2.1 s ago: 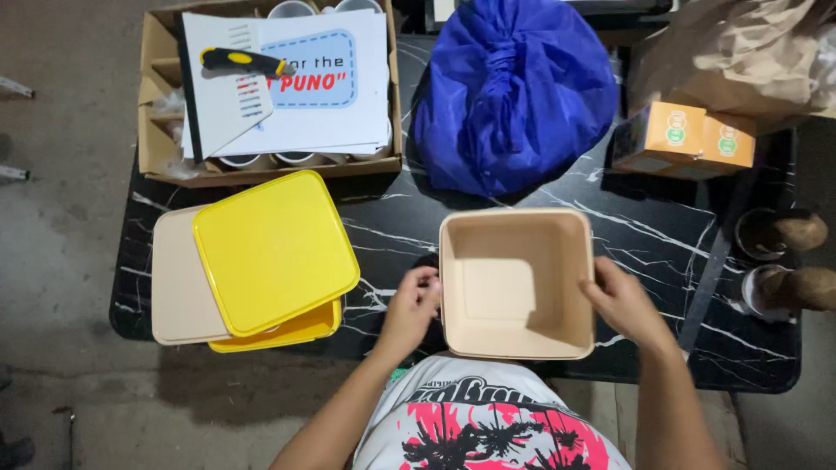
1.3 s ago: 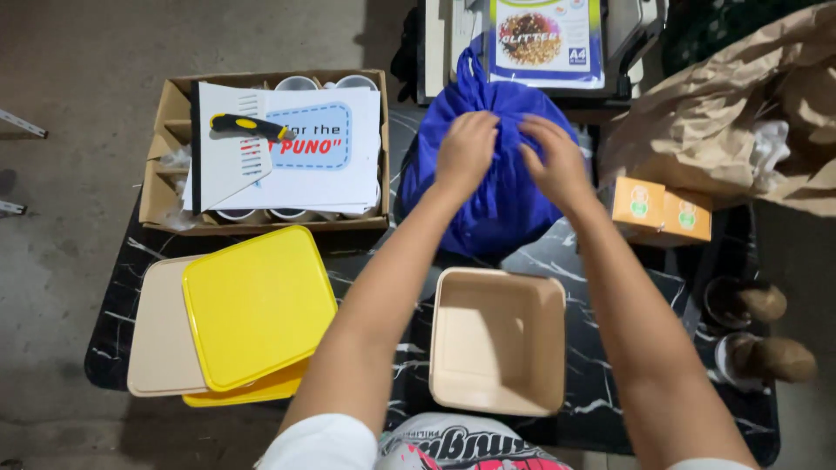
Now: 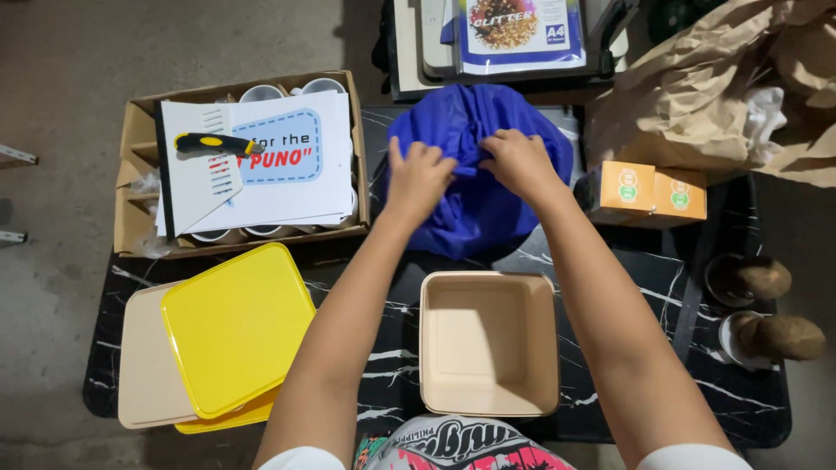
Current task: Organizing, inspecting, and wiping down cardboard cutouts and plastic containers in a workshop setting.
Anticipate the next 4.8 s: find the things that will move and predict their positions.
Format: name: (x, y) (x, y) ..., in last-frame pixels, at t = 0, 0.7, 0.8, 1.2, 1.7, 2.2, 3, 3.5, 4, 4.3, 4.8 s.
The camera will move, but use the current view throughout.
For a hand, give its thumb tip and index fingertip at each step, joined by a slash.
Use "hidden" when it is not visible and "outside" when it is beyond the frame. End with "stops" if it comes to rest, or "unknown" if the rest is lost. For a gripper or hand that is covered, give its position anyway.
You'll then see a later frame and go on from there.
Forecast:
blue fabric bag: (478, 170) (500, 164) (490, 160) (484, 165) (474, 169) (479, 161) (477, 157) (456, 168) (480, 171) (483, 168) (491, 166)
left hand: (450, 179)/(451, 157) (433, 210)/(421, 204) (513, 230)/(515, 224) (416, 196)/(415, 191) (417, 249)/(406, 245) (438, 236)/(425, 234) (423, 200)/(408, 202) (448, 219)/(447, 196) (453, 246)/(445, 220) (453, 236)/(438, 228) (444, 233)/(440, 227)
right hand: (483, 168)/(482, 136) (660, 153)/(658, 146) (641, 175)/(637, 161) (632, 184)/(631, 196) (516, 192)/(502, 175) (545, 120)/(577, 98) (544, 161)/(573, 152) (497, 202)/(493, 166) (501, 242)/(502, 232) (508, 225)/(520, 220) (541, 227)/(542, 219)

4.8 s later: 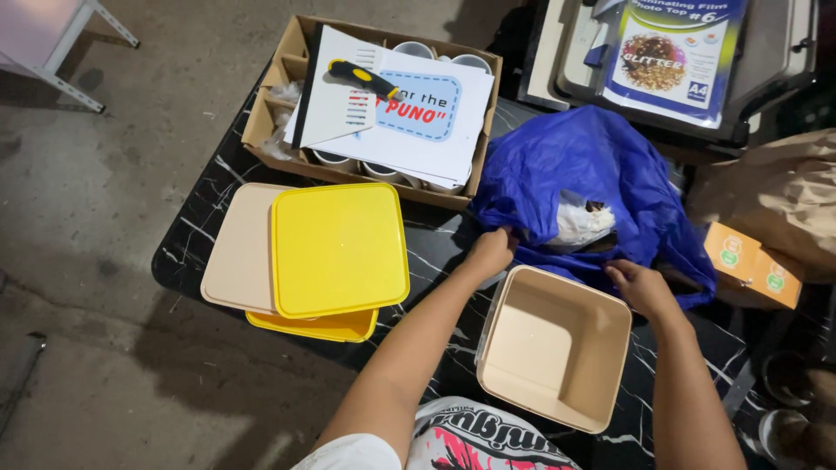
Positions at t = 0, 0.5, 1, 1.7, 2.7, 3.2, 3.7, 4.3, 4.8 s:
blue fabric bag: (584, 196) (583, 201) (580, 199) (574, 204) (570, 199) (573, 209) (576, 204) (570, 188) (571, 186)
left hand: (512, 240)/(509, 234) (517, 235)/(508, 227) (516, 161)/(513, 161) (527, 170)/(519, 159) (506, 235)/(509, 204) (488, 256)/(481, 222) (508, 255)/(491, 248) (517, 193)/(522, 173) (524, 193)/(524, 167)
right hand: (609, 269)/(610, 264) (607, 248)/(613, 246) (633, 209)/(663, 173) (630, 188)/(637, 191) (572, 266)/(591, 229) (584, 278)/(607, 251) (570, 216)/(585, 193) (571, 179)/(585, 182) (549, 208)/(576, 185)

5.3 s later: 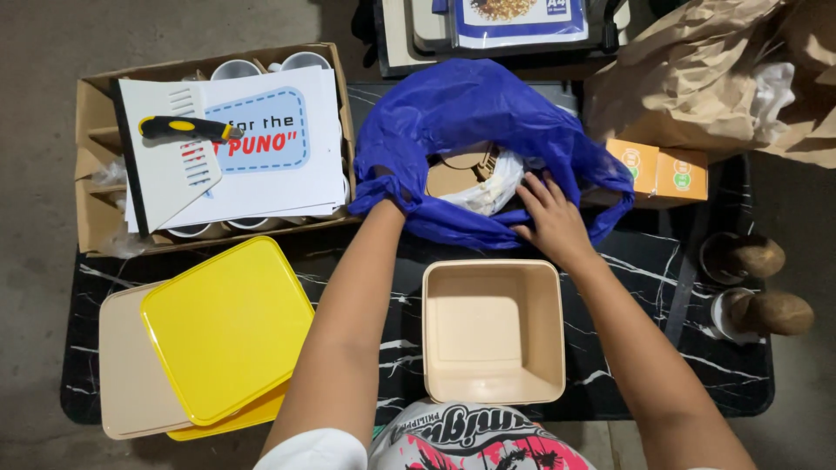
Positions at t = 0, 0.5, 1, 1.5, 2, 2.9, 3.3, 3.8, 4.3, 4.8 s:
blue fabric bag: (481, 153) (480, 156) (496, 160) (500, 168) stops
stack of round cardboard cutouts: hidden (437, 144) (434, 249) (414, 257) (382, 272) (423, 277) (464, 281) (446, 259) (465, 257) (463, 254)
left hand: (439, 162)/(428, 143) (444, 157)/(430, 143) (422, 250)/(432, 229) (366, 275)/(384, 246) (347, 298)/(340, 266) (389, 278)/(398, 253) (446, 278)/(442, 252) (427, 264)/(437, 245) (463, 280)/(456, 254) (441, 273)/(440, 246)
right hand: (516, 229)/(521, 185) (503, 223)/(513, 173) (505, 208)/(504, 187) (444, 244)/(445, 224) (460, 251)/(446, 230) (538, 238)/(528, 226) (497, 264)/(488, 251) (563, 236)/(542, 245) (510, 239)/(495, 230) (526, 241)/(513, 230)

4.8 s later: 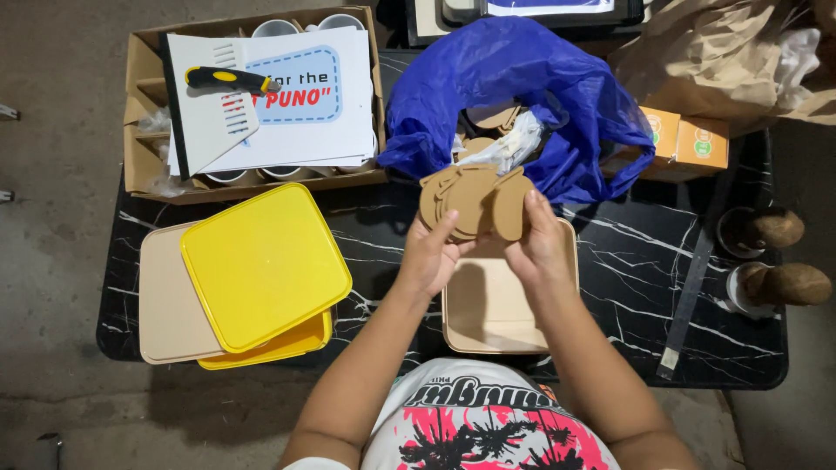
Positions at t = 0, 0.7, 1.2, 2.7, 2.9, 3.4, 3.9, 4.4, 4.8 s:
stack of round cardboard cutouts: (474, 202) (481, 201) (479, 210) (498, 172) (483, 185) (522, 177) (500, 182) (508, 179) (610, 211)
left hand: (454, 214)/(453, 191) (456, 217)/(453, 194) (471, 216)/(467, 197) (458, 200)/(454, 181) (456, 187)/(453, 167) (437, 165)/(442, 157) (452, 179)/(447, 174) (452, 186)/(455, 179) (422, 196)/(425, 196)
right hand: (534, 192)/(522, 183) (545, 184)/(535, 174) (507, 208)/(506, 193) (544, 162)/(532, 149) (524, 188)/(509, 168) (547, 166)/(536, 147) (529, 182)/(503, 156) (535, 175)/(526, 157) (629, 211)/(610, 198)

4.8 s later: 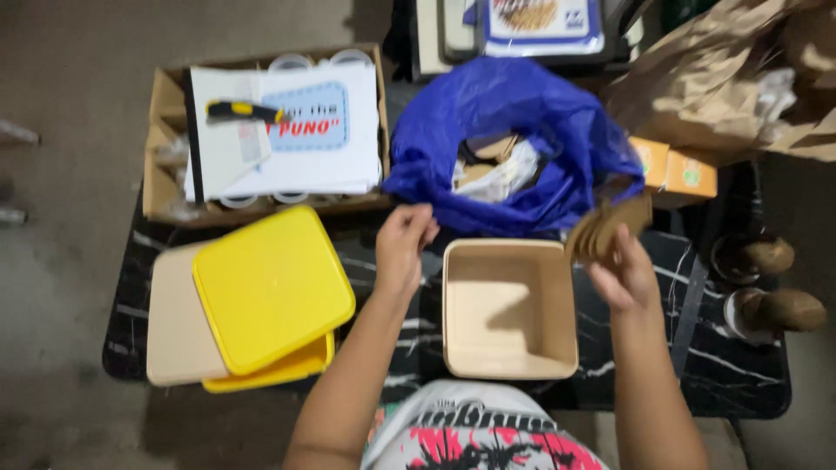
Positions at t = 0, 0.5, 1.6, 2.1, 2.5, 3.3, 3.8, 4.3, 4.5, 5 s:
blue fabric bag: (509, 148) (509, 148) (511, 146) (490, 128) (482, 116) (492, 126) (490, 138) (498, 122) stops
stack of round cardboard cutouts: (607, 228) (589, 305) (552, 176) (549, 122) (541, 108) (534, 137) (555, 169) (558, 151) (562, 163) (587, 187)
left hand: (424, 214)/(427, 214) (418, 224)/(435, 214) (496, 194)/(502, 159) (471, 92)/(451, 77) (452, 72)/(431, 54) (460, 184)/(453, 135) (443, 212)/(456, 159) (452, 193)/(462, 140) (458, 192)/(460, 148) (499, 202)/(492, 175)
right hand: (625, 229)/(607, 216) (601, 306)/(587, 285) (554, 173)/(561, 159) (553, 118)/(556, 106) (547, 105)/(553, 92) (539, 137)/(540, 127) (561, 168)/(566, 158) (567, 148)/(570, 138) (567, 159)/(574, 150) (595, 185)/(595, 170)

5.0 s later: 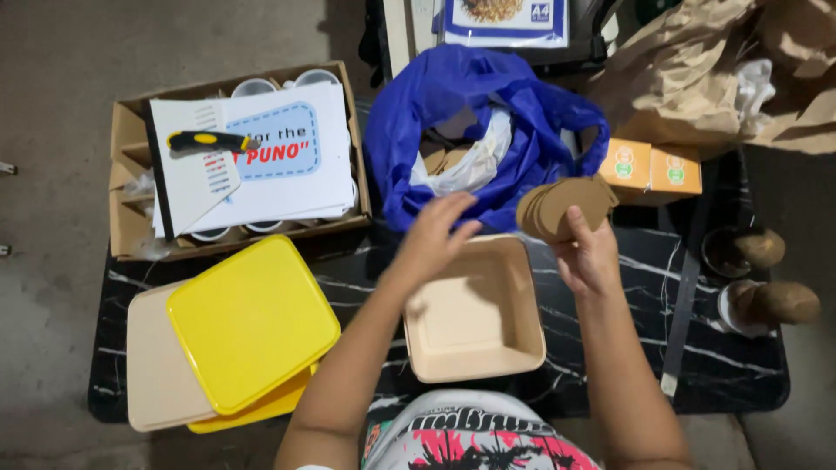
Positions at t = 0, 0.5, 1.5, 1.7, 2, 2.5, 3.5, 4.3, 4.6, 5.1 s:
stack of round cardboard cutouts: (566, 209) (503, 285) (484, 279) (492, 269) (490, 272) (494, 275) (487, 271) (600, 302) (625, 269) (648, 165)
left hand: (476, 227)/(468, 198) (467, 273)/(505, 265) (473, 293)/(475, 256) (468, 284)/(471, 252) (474, 281)/(480, 256) (471, 279)/(482, 252) (474, 278)/(478, 253) (592, 290)/(586, 270) (613, 249)/(610, 235) (592, 218)/(573, 190)
right hand: (573, 208)/(573, 190) (507, 293)/(510, 248) (527, 283)/(514, 269) (546, 269)/(537, 259) (525, 277)/(518, 255) (537, 277)/(523, 255) (507, 270)/(506, 248) (587, 329)/(593, 271) (614, 312)/(637, 231) (623, 185)/(672, 133)

